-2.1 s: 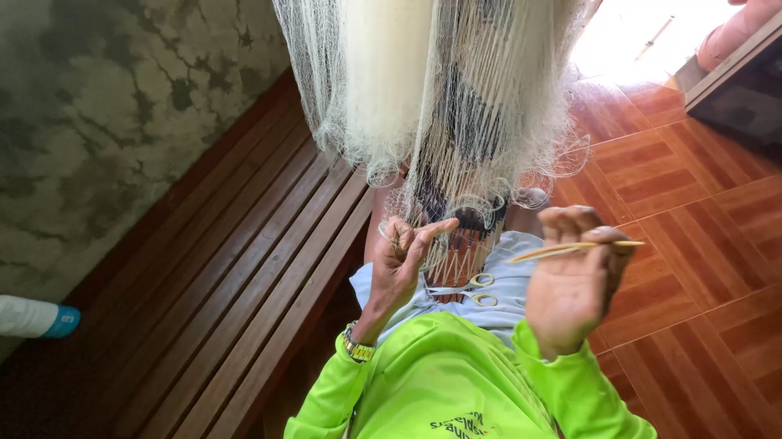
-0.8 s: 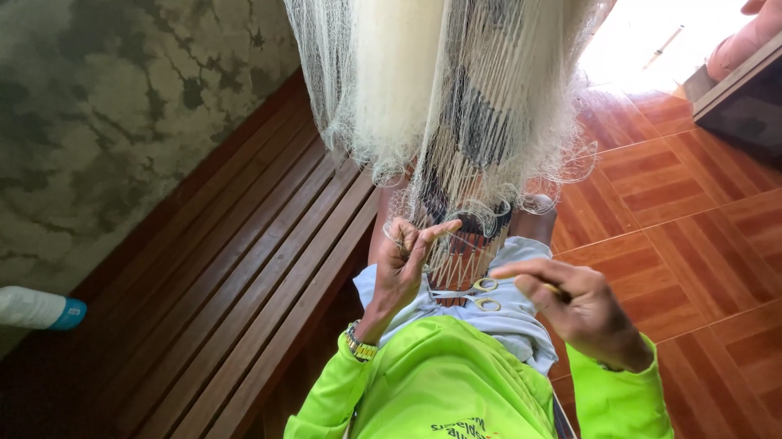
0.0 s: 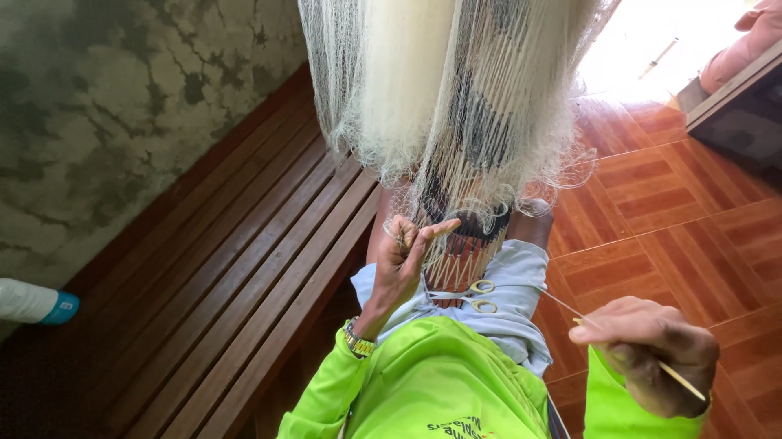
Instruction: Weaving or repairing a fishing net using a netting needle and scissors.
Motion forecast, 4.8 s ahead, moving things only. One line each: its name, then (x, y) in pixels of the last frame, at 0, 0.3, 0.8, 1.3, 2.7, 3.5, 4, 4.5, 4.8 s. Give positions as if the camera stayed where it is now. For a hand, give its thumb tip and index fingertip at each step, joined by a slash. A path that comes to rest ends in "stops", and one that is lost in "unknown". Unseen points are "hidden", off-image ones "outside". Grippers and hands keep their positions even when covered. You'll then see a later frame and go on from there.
wooden netting needle: (638, 354) (644, 358) (636, 319) (594, 287) (481, 252) (450, 239) (445, 240) (447, 239) (497, 247)
left hand: (427, 234)/(414, 251) (432, 231)/(417, 250) (434, 230)/(424, 246) (430, 229)/(423, 244) (400, 217)/(420, 244) (407, 211)/(437, 245) (413, 220)/(425, 251) (419, 223)/(429, 250) (417, 218)/(431, 249)
right hand: (616, 355)/(580, 336) (616, 357)/(580, 340) (593, 300)/(565, 282) (557, 275)/(521, 259) (482, 258)/(466, 243) (462, 243)/(452, 235) (450, 251)/(451, 227) (443, 245)/(442, 241) (536, 269)/(533, 262)

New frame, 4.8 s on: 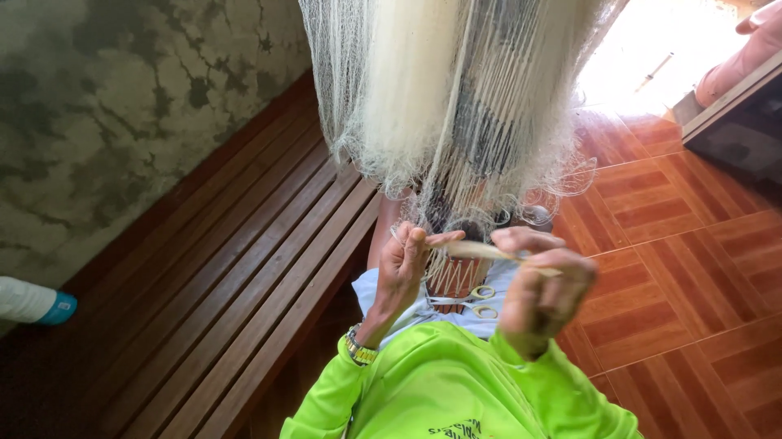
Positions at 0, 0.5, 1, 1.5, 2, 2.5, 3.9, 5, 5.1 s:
wooden netting needle: (501, 255) (525, 277) (580, 254) (589, 254) (613, 268) (554, 275) (543, 267) (533, 263) (534, 263)
left hand: (421, 225)/(435, 256) (434, 242)/(422, 254) (423, 239)/(414, 249) (423, 240)/(410, 255) (420, 236)/(446, 240) (413, 229)/(413, 248) (402, 236)/(413, 240) (423, 228)/(442, 234) (419, 231)/(437, 240)
right hand: (539, 277)/(536, 270) (492, 281)/(475, 279) (603, 218)/(582, 238) (617, 213)/(599, 231) (616, 232)/(594, 250) (534, 237)/(536, 243) (519, 238)/(509, 236) (503, 237)/(493, 234) (504, 237)/(494, 234)

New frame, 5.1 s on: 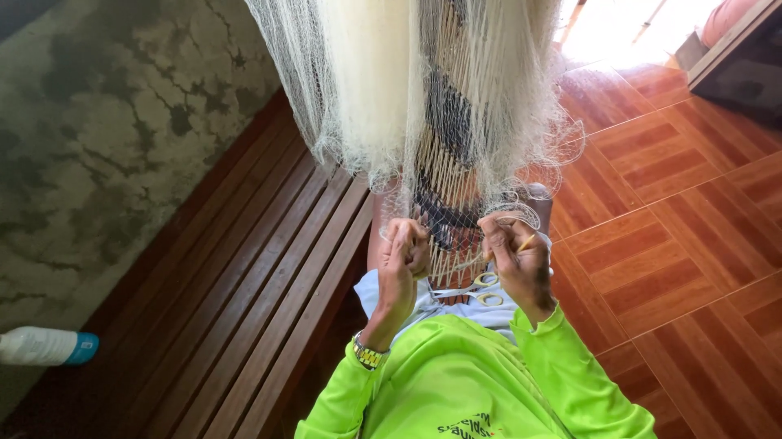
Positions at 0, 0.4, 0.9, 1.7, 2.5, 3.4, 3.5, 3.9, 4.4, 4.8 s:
wooden netting needle: (522, 245) (531, 239) (534, 235) (535, 239) (477, 403) (450, 363) (447, 359) (438, 346) stops
white fishing net: (419, 116) (421, 114) (420, 115) (421, 107) (420, 113) (418, 118) (418, 119) (427, 140) (415, 134) (403, 128)
left hand: (402, 228)/(421, 235) (394, 225)/(403, 226) (419, 231)/(423, 234) (425, 235)/(421, 231) (434, 228)/(407, 226) (430, 232)/(404, 228) (431, 237)/(402, 232) (432, 253)/(401, 240) (441, 266)/(403, 238) (441, 269)/(403, 240)
right hand: (488, 222)/(479, 221) (496, 216)/(487, 215) (497, 212)/(489, 211) (493, 229)/(490, 226) (465, 427)/(452, 435) (448, 389)/(461, 393) (437, 385)/(430, 361) (431, 379)/(415, 328) (483, 299)/(476, 284) (490, 304)/(481, 284)

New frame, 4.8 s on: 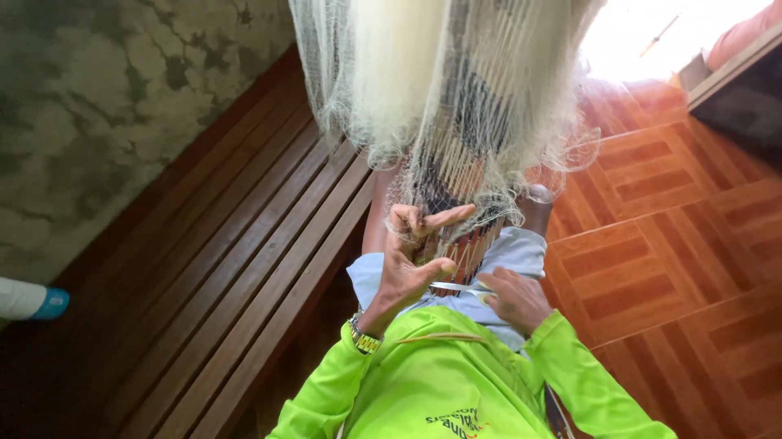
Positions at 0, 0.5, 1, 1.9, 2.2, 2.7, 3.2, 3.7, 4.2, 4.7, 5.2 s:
scissors with pale yellow handles: (473, 289) (534, 307) (487, 281) (476, 267) (473, 265) (473, 270) (486, 245) stops
left hand: (463, 260)/(422, 225) (446, 263)/(411, 232) (462, 270)/(425, 236) (461, 261)/(427, 232) (461, 260)/(429, 233) (455, 257)/(425, 233) (454, 260)/(427, 236) (458, 257)/(438, 231) (453, 258)/(434, 235) (448, 258)/(429, 235) (446, 256)/(428, 235)
right hand: (484, 299)/(477, 278) (562, 325)/(523, 301) (512, 309)/(473, 288) (498, 295)/(466, 271) (492, 294)/(462, 269) (490, 298)/(466, 273) (497, 271)/(502, 237) (495, 260)/(498, 235) (495, 259)/(498, 237) (493, 265)/(497, 238) (491, 265)/(493, 240)

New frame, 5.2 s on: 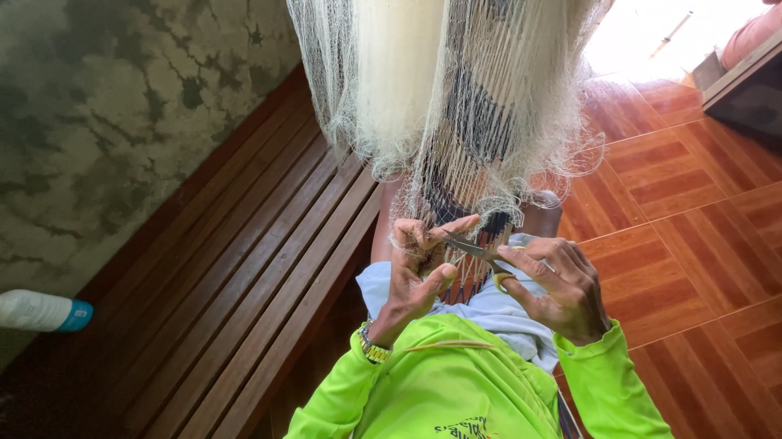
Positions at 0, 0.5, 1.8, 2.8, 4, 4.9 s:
wooden netting needle: (448, 344) (448, 344) (448, 344) (448, 344) (448, 344) (501, 291)
scissors with pale yellow handles: (485, 254) (487, 254) (487, 254) (496, 270) (450, 294) (450, 294)
white fishing net: (440, 113) (439, 114) (439, 116) (438, 125) (459, 164) (445, 123)
left hand: (451, 265)/(433, 245) (445, 265)/(430, 244) (437, 263)/(425, 246) (420, 253)/(410, 239) (415, 255)/(411, 242) (393, 225)/(408, 219)
right hand: (498, 272)/(499, 248) (499, 274)/(499, 248) (495, 274)/(498, 248) (500, 287)/(503, 267) (455, 327)/(442, 317) (501, 295)/(495, 283)

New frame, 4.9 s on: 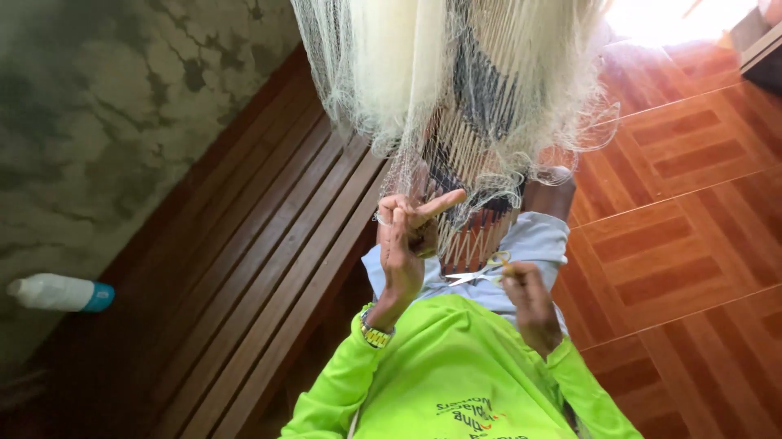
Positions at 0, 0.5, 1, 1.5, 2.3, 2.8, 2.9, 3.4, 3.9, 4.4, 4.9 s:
wooden netting needle: (510, 273) (502, 221) (462, 255) (526, 239) (561, 284) (562, 293) (561, 286) (585, 246) (601, 231) (596, 234) (577, 246)
white fishing net: (448, 98) (440, 89) (429, 92) (419, 86) (432, 112) (429, 131) (428, 118) (444, 88) (454, 92) (452, 98) (443, 109)
left hand: (395, 207)/(410, 201) (404, 217)/(421, 217) (402, 227)/(415, 226) (378, 221)/(391, 220) (366, 233)/(383, 224) (376, 254)/(381, 226) (381, 254)/(360, 216) (381, 225)/(348, 192) (374, 214)/(348, 184) (411, 231)/(398, 197) (415, 234)/(421, 236)
right hand: (510, 277)/(505, 265) (512, 214)/(458, 203) (485, 231)/(436, 241) (525, 209)/(508, 208) (562, 243)/(549, 239) (562, 247)/(546, 243) (560, 244)/(546, 238) (582, 220)/(566, 215) (592, 214)/(579, 210) (588, 217)/(574, 212) (578, 221)/(563, 216)

